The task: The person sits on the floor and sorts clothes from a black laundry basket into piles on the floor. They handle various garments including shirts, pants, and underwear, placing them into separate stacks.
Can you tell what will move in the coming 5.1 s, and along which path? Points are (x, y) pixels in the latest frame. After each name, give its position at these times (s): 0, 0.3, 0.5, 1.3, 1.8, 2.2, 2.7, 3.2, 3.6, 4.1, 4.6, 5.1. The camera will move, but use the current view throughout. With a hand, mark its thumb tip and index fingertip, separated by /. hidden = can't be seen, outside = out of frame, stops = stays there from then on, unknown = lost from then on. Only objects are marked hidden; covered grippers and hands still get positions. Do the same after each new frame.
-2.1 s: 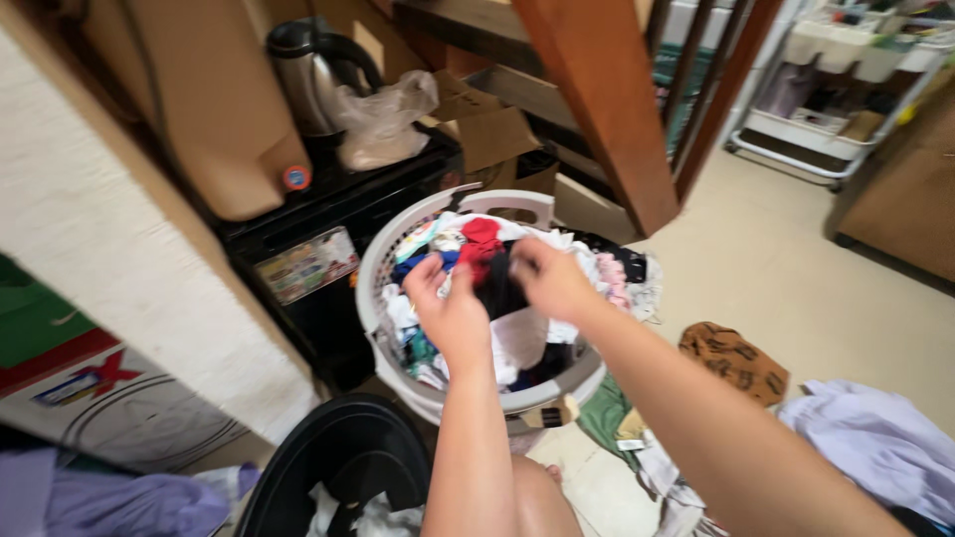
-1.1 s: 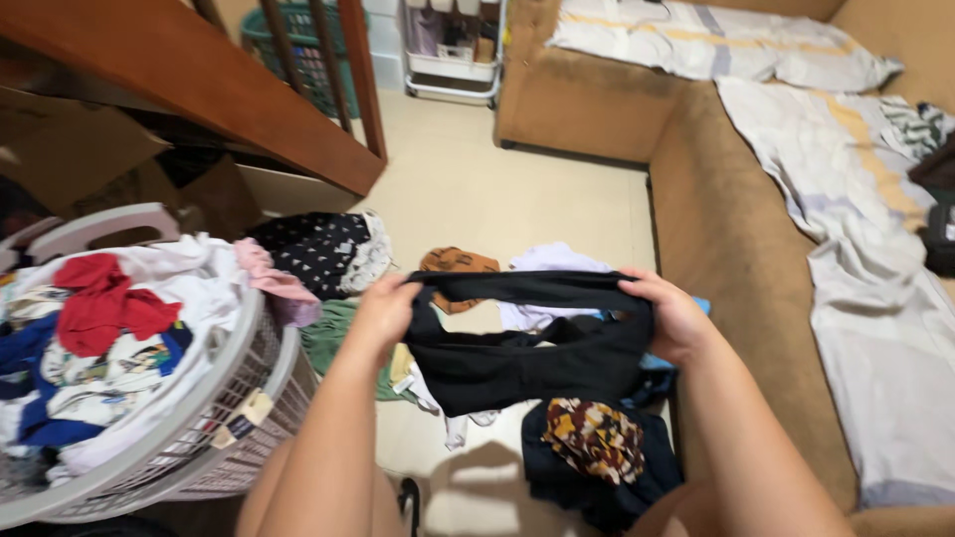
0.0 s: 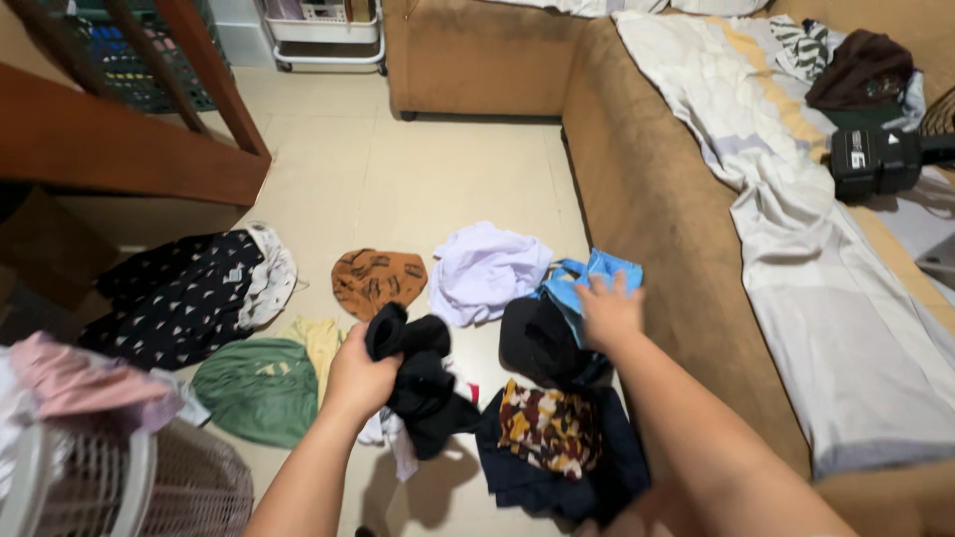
black garment: (421, 380) (398, 335) (409, 324) (413, 330) (411, 329) (412, 342) (455, 290) (585, 358) stops
blue tote bag: (592, 283) (574, 276) (570, 171) (508, 191) stops
black baseball cap: (537, 343) (537, 343) (537, 343) (537, 343) (557, 305) (556, 168) (442, 305) stops
small black cloth: (555, 328) (555, 328) (555, 328) (577, 282) (581, 278) (585, 274) (585, 274) hidden hidden hidden hidden hidden
red garment: outside outside outside outside outside outside outside outside outside outside outside (333, 369)
left hand: (398, 354)/(386, 328) (391, 329)/(379, 308) (385, 321)/(363, 300) (397, 325)/(375, 303) (397, 317)/(374, 300) (396, 334)/(376, 312) (397, 328)/(394, 319) (406, 328)/(390, 314) (268, 329)/(239, 304) outside outside (199, 326)/(229, 319)
right hand: (595, 331)/(582, 293) (624, 247)/(625, 249) (624, 129)/(624, 129) (599, 292)/(608, 286) (575, 257)/(579, 260) (572, 177)/(584, 164) (467, 297)/(455, 288) (588, 267)/(608, 240) (412, 301)/(411, 271) (59, 457)/outside outside (564, 155)/(556, 168)

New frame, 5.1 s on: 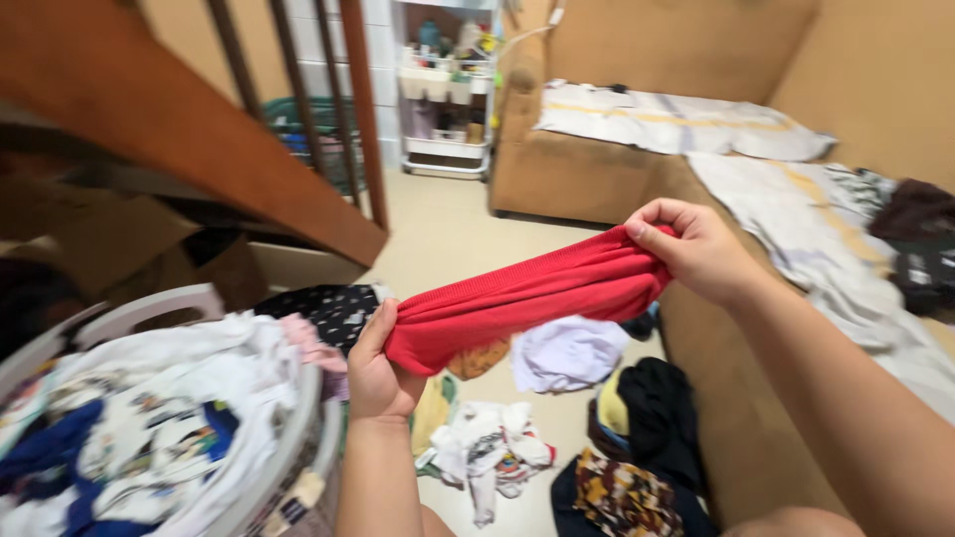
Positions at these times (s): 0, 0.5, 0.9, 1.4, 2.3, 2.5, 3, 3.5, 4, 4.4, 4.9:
red garment: (525, 298) (647, 372) (641, 417) stops
white Minecraft-print shorts: (157, 440) (157, 440) (157, 440) (117, 423) (189, 334) (397, 271) (500, 364) (456, 416) (501, 430) (597, 389) (562, 361)
left hand: (385, 307)/(405, 305) (484, 366)/(464, 340) (373, 325)/(300, 296) (44, 462)/outside (279, 339)/(265, 322) (359, 320)/(360, 305) (401, 302)/(395, 304) (433, 361)/(461, 346) (374, 341)/(439, 314) (431, 331)/(417, 317) (380, 327)/(385, 327)
right hand: (634, 225)/(628, 234) (666, 305)/(673, 280) (443, 307)/(437, 267) (209, 446)/(190, 429) (316, 230)/(306, 223) (448, 203)/(449, 189) (574, 231)/(567, 230) (554, 464)/(540, 457) (605, 340)/(586, 344) (617, 296)/(613, 306) (570, 304)/(561, 312)

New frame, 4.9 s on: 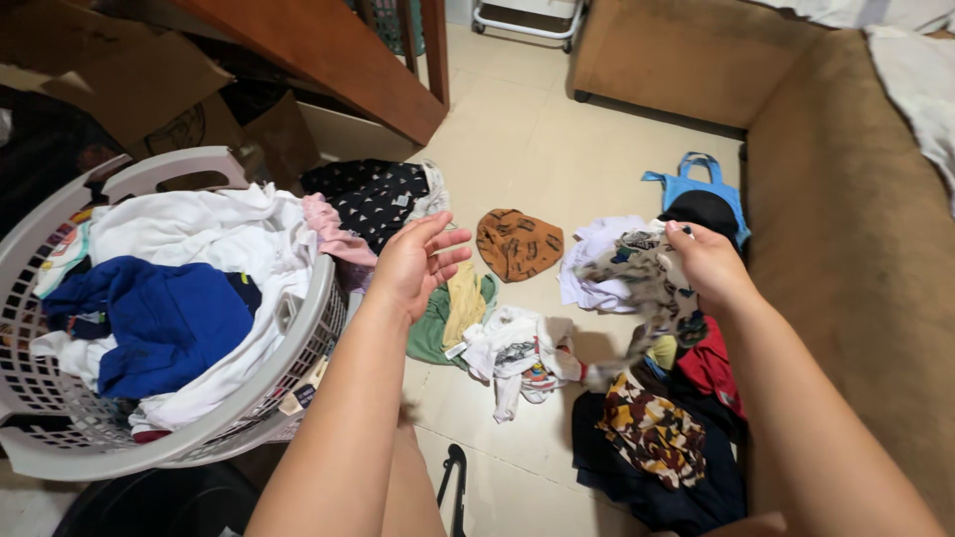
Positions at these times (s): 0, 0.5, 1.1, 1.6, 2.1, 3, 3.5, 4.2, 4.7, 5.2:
white Minecraft-print shorts: (645, 291) (540, 338) stops
blue cartoon shirt with red trim: (157, 321) (157, 321) (124, 295) (87, 192) (572, 342) (633, 363) (611, 344) (626, 361) (648, 299) (657, 280)
left hand: (441, 216)/(447, 217) (383, 173)/(392, 172) (51, 320)/(47, 337) (165, 224)/(149, 219) (540, 227)/(566, 211) (564, 265)/(581, 259) (513, 223)/(521, 226) (605, 347)/(583, 313) (572, 308)/(573, 264) (594, 305)/(579, 255)
right hand: (671, 225)/(654, 232) (518, 245)/(530, 218) (223, 293)/(254, 265) (249, 138)/(234, 147) (637, 225)/(627, 213) (670, 318)/(665, 317) (664, 407)/(647, 394) (620, 352)/(625, 327) (699, 293)/(709, 280) (694, 264)/(675, 277)

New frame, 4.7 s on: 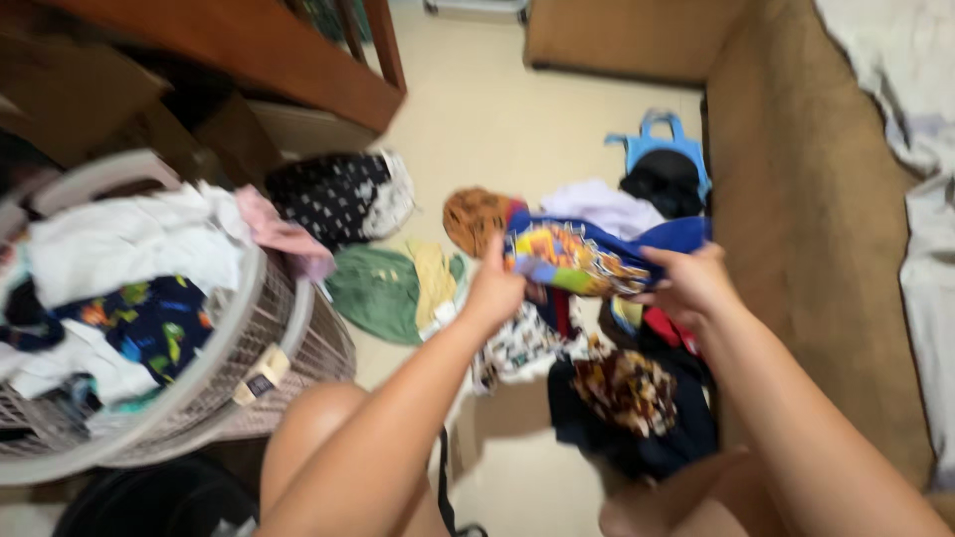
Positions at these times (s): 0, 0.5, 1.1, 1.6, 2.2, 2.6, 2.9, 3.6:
blue cartoon shirt with red trim: (585, 257) (582, 236) (622, 235) (515, 224) (491, 406) (500, 407) stops
small white garment: (414, 411) (414, 411) (414, 411) (414, 411) (414, 411) (405, 383) (397, 360) (601, 276)
left hand: (525, 274)/(521, 231) (538, 269)/(521, 220) (419, 182)/(414, 178) (387, 177)/(381, 173) (388, 188)/(381, 182) (402, 228)/(396, 214) (406, 319)/(412, 293) (472, 212)/(455, 202)
right hand: (646, 245)/(658, 230) (635, 215)/(619, 232) (647, 238)/(654, 237) (543, 240)/(547, 234) (503, 389)/(504, 379) (391, 409)/(370, 396) (435, 311)/(409, 308) (615, 248)/(618, 242)

